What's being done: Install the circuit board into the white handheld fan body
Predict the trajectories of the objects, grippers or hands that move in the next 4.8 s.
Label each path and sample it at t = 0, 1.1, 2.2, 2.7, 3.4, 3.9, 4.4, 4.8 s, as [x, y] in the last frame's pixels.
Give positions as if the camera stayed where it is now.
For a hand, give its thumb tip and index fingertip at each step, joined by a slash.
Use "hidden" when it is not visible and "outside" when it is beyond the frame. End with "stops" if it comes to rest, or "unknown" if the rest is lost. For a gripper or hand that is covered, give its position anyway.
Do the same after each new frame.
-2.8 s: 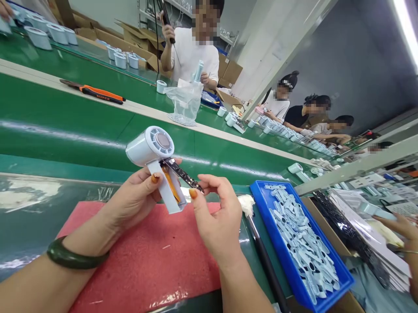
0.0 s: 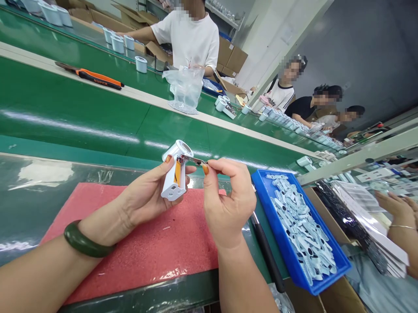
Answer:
white handheld fan body: [176, 170] [175, 171] [175, 170] [175, 170] [172, 166] [159, 157] [157, 154] [155, 150]
black circuit board: [199, 162] [199, 162] [202, 163] [204, 162] [190, 163] [168, 163] [164, 164] [167, 168]
left hand: [175, 161]/[187, 164] [175, 163]/[187, 164] [179, 163]/[184, 168] [178, 164]/[182, 170] [179, 162]/[178, 161] [165, 153]/[176, 154] [160, 152]/[177, 154] [158, 155]/[169, 154]
right hand: [213, 167]/[207, 168] [213, 167]/[208, 167] [216, 167]/[210, 168] [217, 167]/[210, 168] [201, 173]/[191, 166] [173, 185]/[164, 178] [167, 192]/[155, 188] [158, 197]/[159, 173]

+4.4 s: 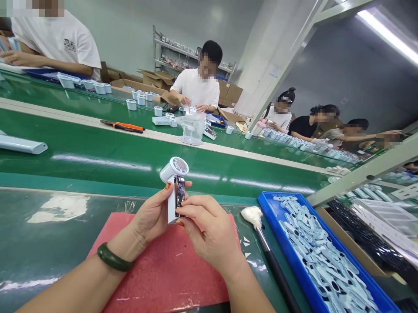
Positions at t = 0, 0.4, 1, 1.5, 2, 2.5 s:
white handheld fan body: [174, 187] [173, 184] [174, 186] [174, 187] [175, 186] [167, 180]
black circuit board: [180, 196] [183, 199] [186, 202] [187, 205] [185, 201] [181, 195]
left hand: [178, 187]/[188, 185] [176, 189]/[183, 186] [179, 196]/[186, 188] [181, 196]/[188, 191] [184, 194]/[189, 191] [174, 183]/[182, 183]
right hand: [183, 217]/[175, 214] [177, 221]/[177, 203] [188, 212]/[181, 191] [188, 213]/[180, 193] [188, 209]/[181, 191] [190, 205]/[183, 189]

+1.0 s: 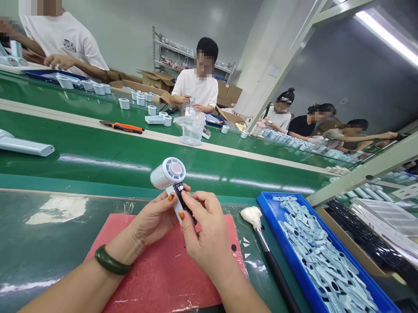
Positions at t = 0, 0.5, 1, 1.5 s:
white handheld fan body: [173, 187] [173, 188] [173, 187] [165, 181]
black circuit board: [185, 203] [186, 206] [184, 202] [180, 195]
left hand: [178, 197]/[185, 189] [180, 197]/[186, 191] [183, 195]/[188, 192] [173, 184]/[181, 183]

